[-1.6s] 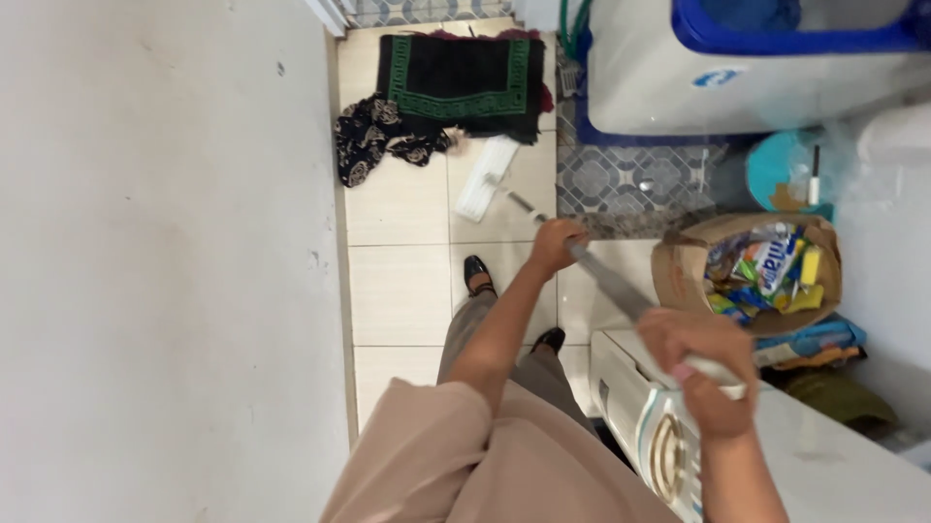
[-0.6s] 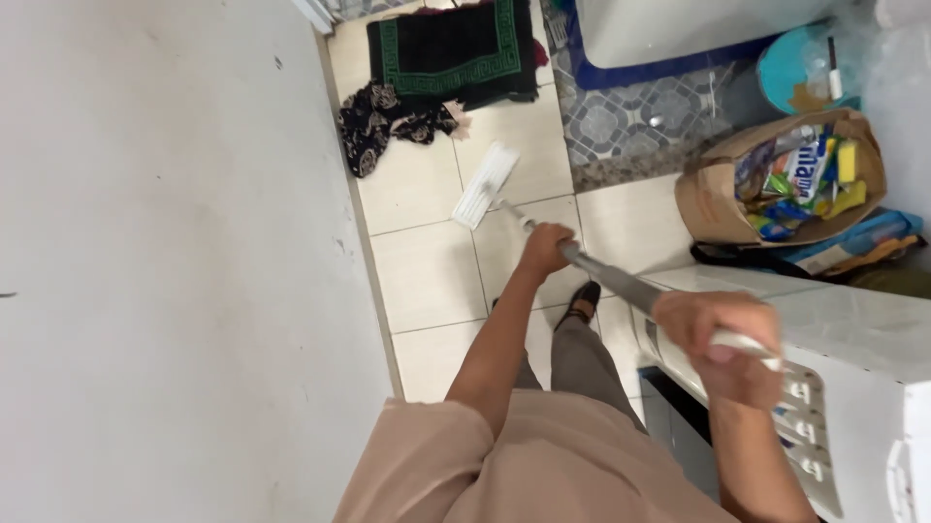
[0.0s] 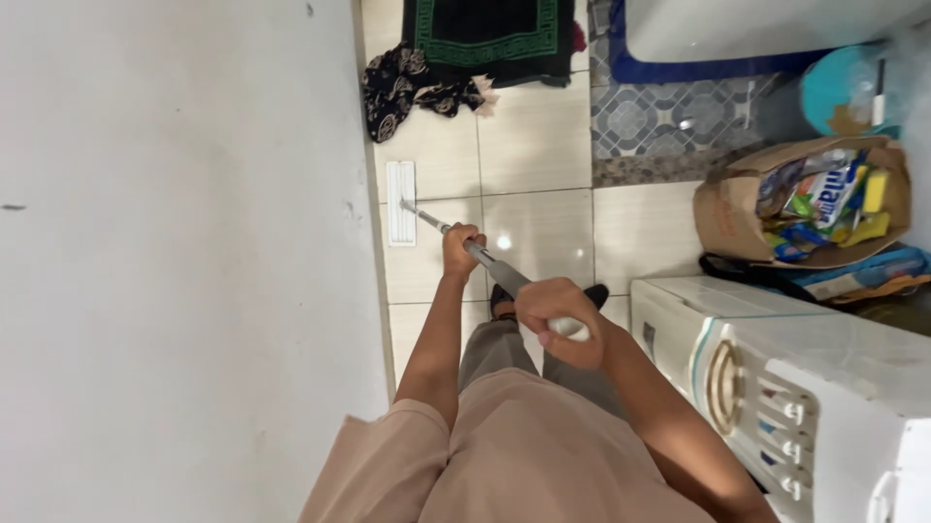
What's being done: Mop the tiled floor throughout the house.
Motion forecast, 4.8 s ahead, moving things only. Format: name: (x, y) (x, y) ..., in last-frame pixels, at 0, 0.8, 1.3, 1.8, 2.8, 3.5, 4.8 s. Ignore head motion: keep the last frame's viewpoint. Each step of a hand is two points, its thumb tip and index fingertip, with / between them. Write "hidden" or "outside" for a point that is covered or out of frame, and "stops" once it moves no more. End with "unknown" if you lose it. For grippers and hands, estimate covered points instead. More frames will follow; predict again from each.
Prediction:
flat mop with grey pole and white head: (473, 248) (663, 316) (470, 285) (401, 258) (641, 305) (438, 281) (731, 339)
left hand: (478, 237)/(471, 243) (652, 316)/(649, 307) (498, 254)/(490, 262) (431, 237)/(421, 243) (650, 305)/(652, 303) (458, 263)/(450, 267) (703, 325)/(699, 321)
right hand: (541, 339)/(558, 326) (817, 492)/(814, 491) (545, 415)/(565, 421) (425, 344)/(447, 345) (900, 508)/(830, 497) (499, 364)/(524, 362) outside/(869, 521)

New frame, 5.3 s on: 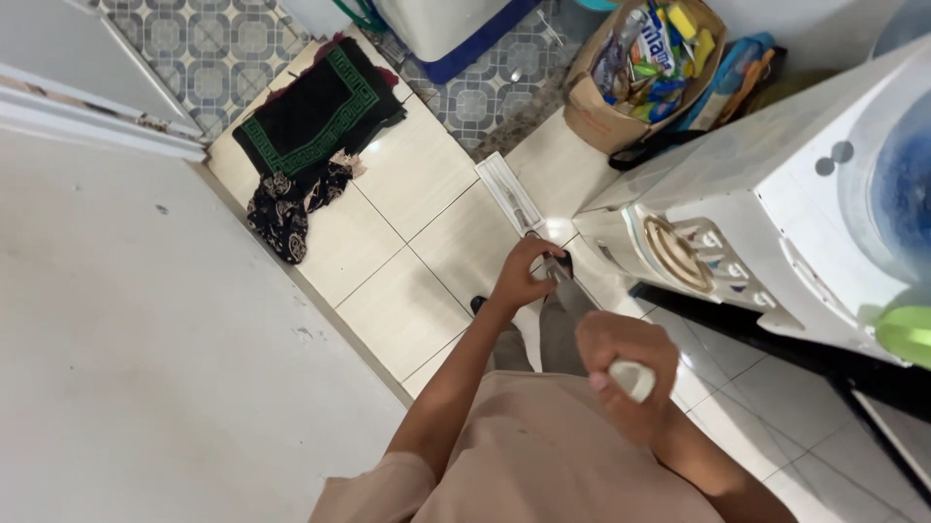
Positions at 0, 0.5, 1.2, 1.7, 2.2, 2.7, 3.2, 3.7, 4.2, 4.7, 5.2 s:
flat mop with grey pole and white head: (551, 266) (596, 244) (580, 299) (612, 261) (634, 311) (653, 269) (648, 263) (629, 273) (632, 299) (619, 311) (654, 280)
left hand: (553, 274)/(557, 249) (602, 239)/(590, 246) (581, 274)/(568, 290) (609, 257)/(599, 255) (637, 305)/(625, 297) (645, 267)/(644, 265) (643, 255)/(633, 254) (629, 265)/(621, 260) (626, 284)/(618, 281) (626, 283)/(609, 286) (666, 266)/(646, 266)
right hand: (583, 368)/(601, 375) (609, 374)/(621, 371) (590, 432)/(604, 432) (626, 394)/(638, 395) (701, 438)/(704, 436) (714, 403)/(713, 407) (714, 378)/(723, 385) (671, 415)/(673, 413) (728, 430)/(738, 424) (695, 489)/(716, 479) (706, 401)/(711, 404)

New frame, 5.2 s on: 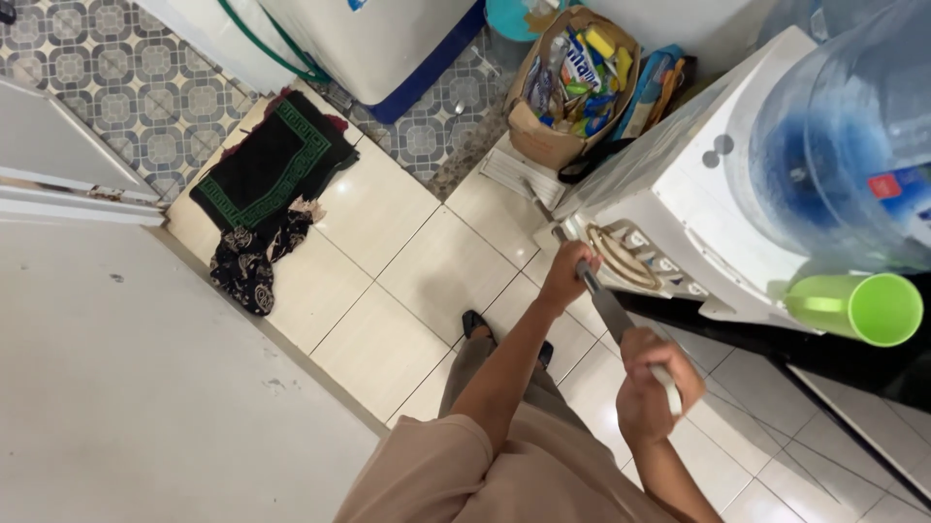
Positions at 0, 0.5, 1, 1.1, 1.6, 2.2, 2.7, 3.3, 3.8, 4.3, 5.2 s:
flat mop with grey pole and white head: (583, 270) (604, 260) (587, 253) (587, 256) (588, 290) (591, 253) (554, 231) (531, 225) (570, 228) (530, 144) (556, 218)
left hand: (603, 257)/(585, 260) (603, 263)/(602, 260) (578, 257)/(573, 252) (575, 258)/(571, 253) (598, 280)/(579, 283) (591, 263)/(591, 254) (562, 235)/(556, 232) (541, 223)/(537, 210) (578, 235)/(576, 228) (537, 161)/(545, 147) (565, 208)/(561, 212)
right hand: (632, 374)/(636, 377) (709, 364)/(703, 374) (658, 352)/(672, 362) (659, 363)/(671, 366) (703, 379)/(708, 384) (679, 311)/(678, 340) (593, 241)/(594, 261) (593, 254)/(599, 262) (647, 227)/(650, 257) (593, 103)/(596, 141) (651, 217)/(651, 231)

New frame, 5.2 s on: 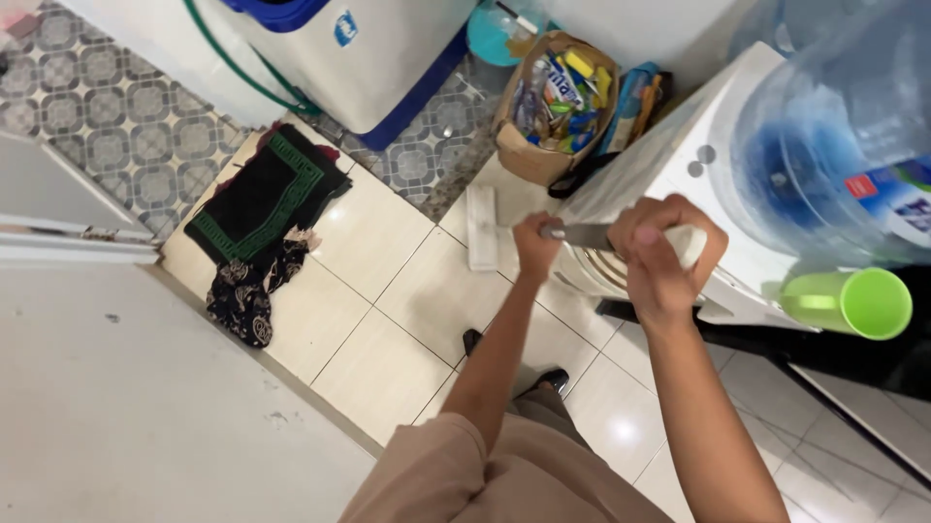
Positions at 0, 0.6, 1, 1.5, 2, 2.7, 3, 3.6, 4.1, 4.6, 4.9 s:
flat mop with grey pole and white head: (550, 232) (533, 217) (542, 237) (629, 396) (616, 423) (397, 213) (317, 117) outside outside outside outside
left hand: (558, 222)/(553, 226) (535, 205)/(532, 218) (552, 233)/(542, 233) (618, 350)/(608, 357) (594, 368)/(589, 371) (432, 193)/(406, 175) (309, 15)/outside outside outside outside outside
right hand: (642, 227)/(644, 240) (588, 282)/(589, 295) (593, 323)/(599, 331) outside outside (349, 151)/(370, 170) outside outside outside outside outside

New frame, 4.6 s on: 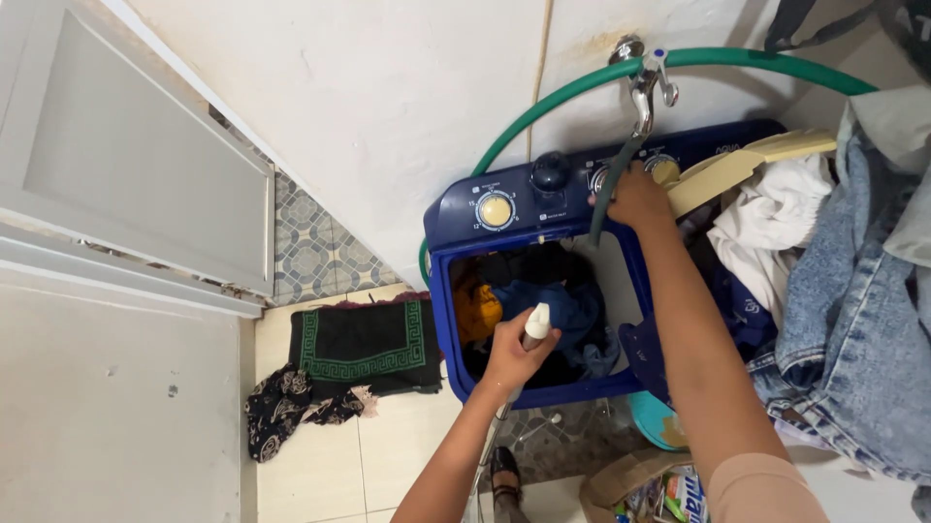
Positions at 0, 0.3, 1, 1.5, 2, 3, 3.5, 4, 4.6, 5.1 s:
flat mop with grey pole and white head: (505, 404) (502, 406) (499, 403) (484, 403) (462, 415) outside outside outside outside outside
chrome tap lever: (663, 80) (663, 80) (663, 80) (663, 80) (685, 46) hidden hidden hidden hidden hidden
left hand: (558, 331)/(548, 327) (553, 332)/(543, 327) (553, 328)/(542, 327) (529, 325)/(519, 329) (495, 322)/(488, 328) (468, 496)/(459, 487) outside outside outside outside
right hand: (599, 195)/(610, 162) (606, 193)/(623, 156) (608, 198)/(599, 170) (628, 90)/(700, 76) (687, 27)/(746, 19) (386, 515)/(386, 513) outside outside outside outside

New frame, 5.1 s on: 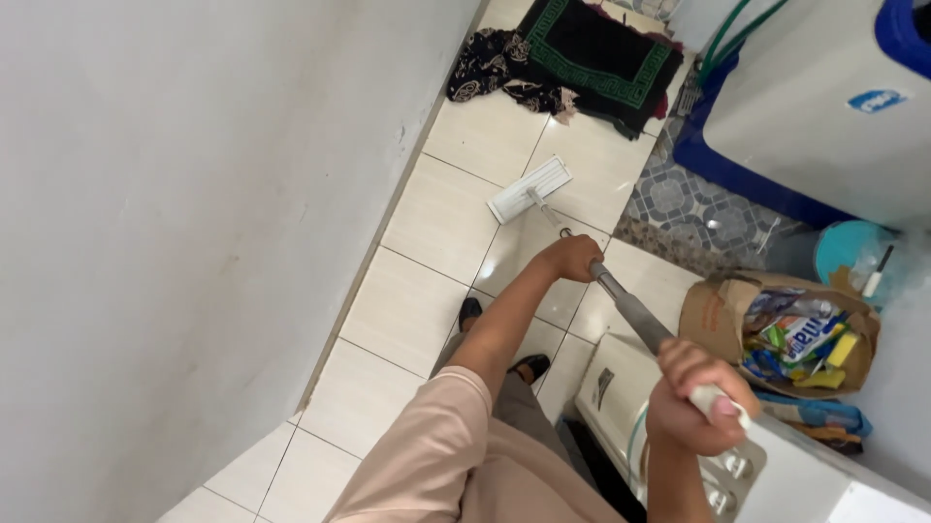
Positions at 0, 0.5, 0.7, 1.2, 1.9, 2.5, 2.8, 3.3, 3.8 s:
flat mop with grey pole and white head: (596, 270) (534, 169) (500, 164) (434, 206) (376, 371) (477, 236) (562, 244) (480, 229) (627, 305)
left hand: (594, 271)/(587, 269) (549, 181)/(543, 180) (527, 172)/(519, 173) (461, 201)/(457, 202) (409, 358)/(403, 361) (512, 234)/(500, 242) (586, 253)/(573, 256) (495, 237)/(480, 237) (610, 300)/(600, 298)
right hand: (723, 402)/(684, 391) (644, 244)/(614, 249) (563, 219)/(551, 231) (494, 245)/(504, 263) (387, 359)/(404, 344) (494, 337)/(492, 304) (601, 362)/(615, 348) (493, 329)/(511, 334) (712, 444)/(678, 449)

